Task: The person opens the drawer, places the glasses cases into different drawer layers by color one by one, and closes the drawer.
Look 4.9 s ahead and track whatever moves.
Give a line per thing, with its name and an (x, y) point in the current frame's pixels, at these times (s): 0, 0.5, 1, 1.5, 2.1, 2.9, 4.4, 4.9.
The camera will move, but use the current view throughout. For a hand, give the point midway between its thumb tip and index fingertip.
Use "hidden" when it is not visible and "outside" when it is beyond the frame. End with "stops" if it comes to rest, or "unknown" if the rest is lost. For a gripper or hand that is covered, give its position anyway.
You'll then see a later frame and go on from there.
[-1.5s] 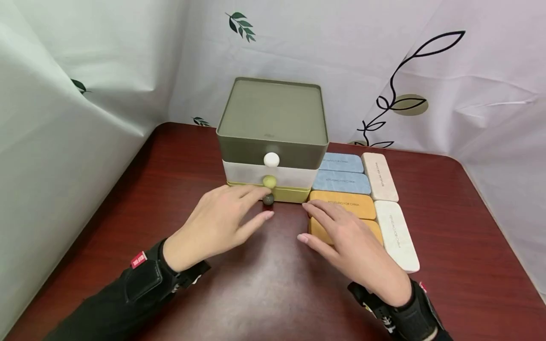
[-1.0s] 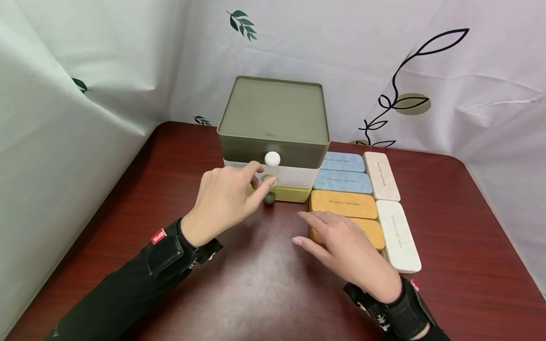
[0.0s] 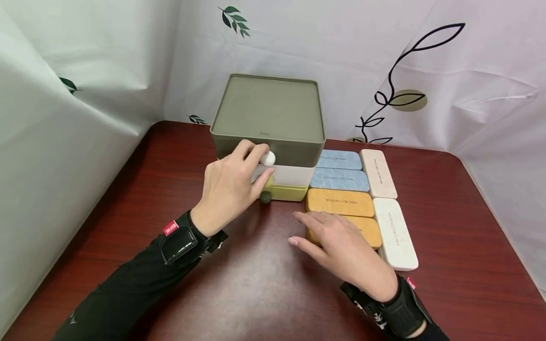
left hand: (265, 160) (268, 160) (268, 158) (268, 158) (268, 159) (267, 161) (268, 174) (268, 180)

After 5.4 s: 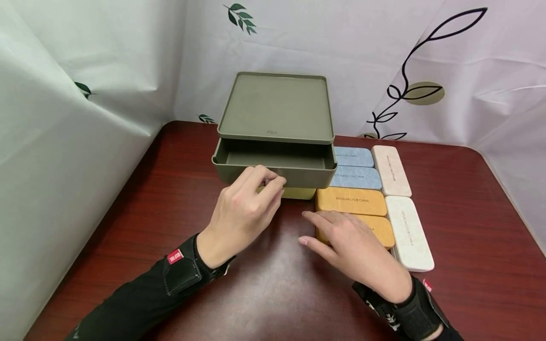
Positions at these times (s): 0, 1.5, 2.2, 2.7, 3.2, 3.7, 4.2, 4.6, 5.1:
white glasses case: (409, 232) (409, 232) (409, 232) (409, 232) (409, 232) (410, 232) (414, 223) (409, 215) (401, 212)
right hand: (299, 229) (395, 213) (390, 234) (390, 233) (395, 233) (400, 232) (406, 225) (402, 218) (395, 217)

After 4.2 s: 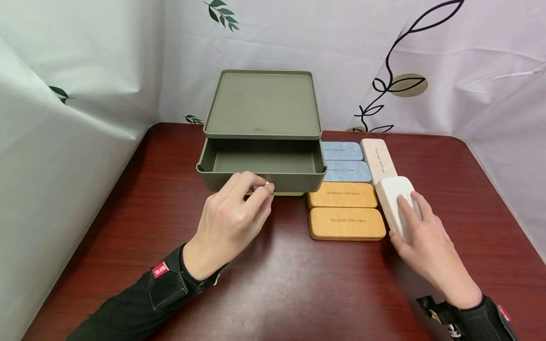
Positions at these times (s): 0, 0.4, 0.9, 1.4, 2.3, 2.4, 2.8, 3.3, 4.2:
white glasses case: (403, 211) (398, 204) (390, 201) (384, 198) (381, 195) (381, 195) (380, 193) (378, 192) (381, 187)
left hand: (264, 192) (264, 192) (264, 192) (263, 196) (261, 201) (261, 201) (262, 203) (261, 207) (260, 212)
right hand: (396, 216) (392, 209) (386, 207) (380, 204) (379, 202) (379, 202) (378, 201) (376, 202) (380, 196)

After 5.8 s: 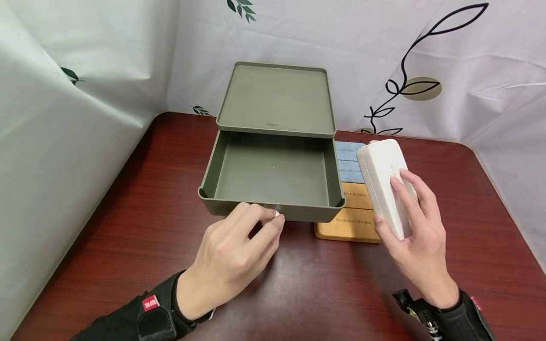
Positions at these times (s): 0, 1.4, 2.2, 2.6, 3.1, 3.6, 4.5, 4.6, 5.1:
olive green drawer with white knob: (273, 176) (272, 182) (271, 184) (270, 186) (270, 186) (269, 187) stops
white glasses case: (389, 189) (392, 189) (393, 188) (388, 180) (375, 162) (341, 149) (299, 153) (295, 154) (278, 163)
left hand: (273, 222) (272, 237) (270, 244) (270, 246) stops
right hand: (387, 199) (389, 198) (389, 197) (388, 190) (372, 175) (341, 165) (301, 168) (298, 169) (282, 177)

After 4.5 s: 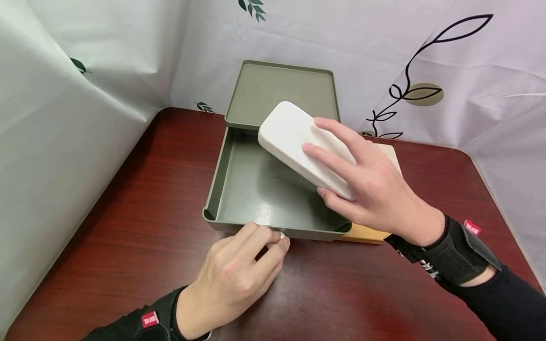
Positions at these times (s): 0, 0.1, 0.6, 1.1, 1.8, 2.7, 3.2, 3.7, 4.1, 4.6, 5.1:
white glasses case: (311, 152) (306, 153) (289, 161) (280, 168) (279, 175) (275, 169) (276, 170) (276, 170) (276, 168) (276, 165) (277, 161)
right hand: (313, 167) (309, 168) (292, 175) (282, 182) (275, 190) (273, 188) (274, 183) (276, 181) (278, 179) (279, 173) (278, 171)

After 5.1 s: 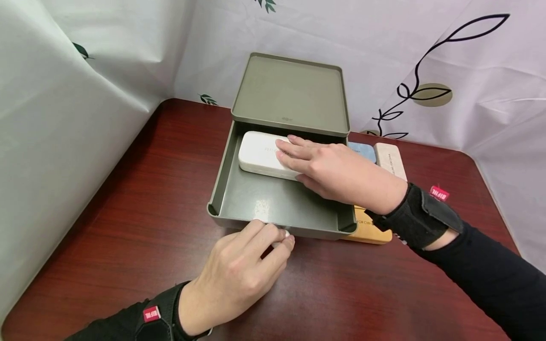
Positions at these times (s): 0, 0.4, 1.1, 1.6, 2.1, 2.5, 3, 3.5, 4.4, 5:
white glasses case: (284, 157) (285, 157) (286, 149) stops
right hand: (285, 167) (286, 167) (288, 155) (287, 151) (290, 157) (320, 148) (358, 141) (377, 143) (397, 164) (395, 170)

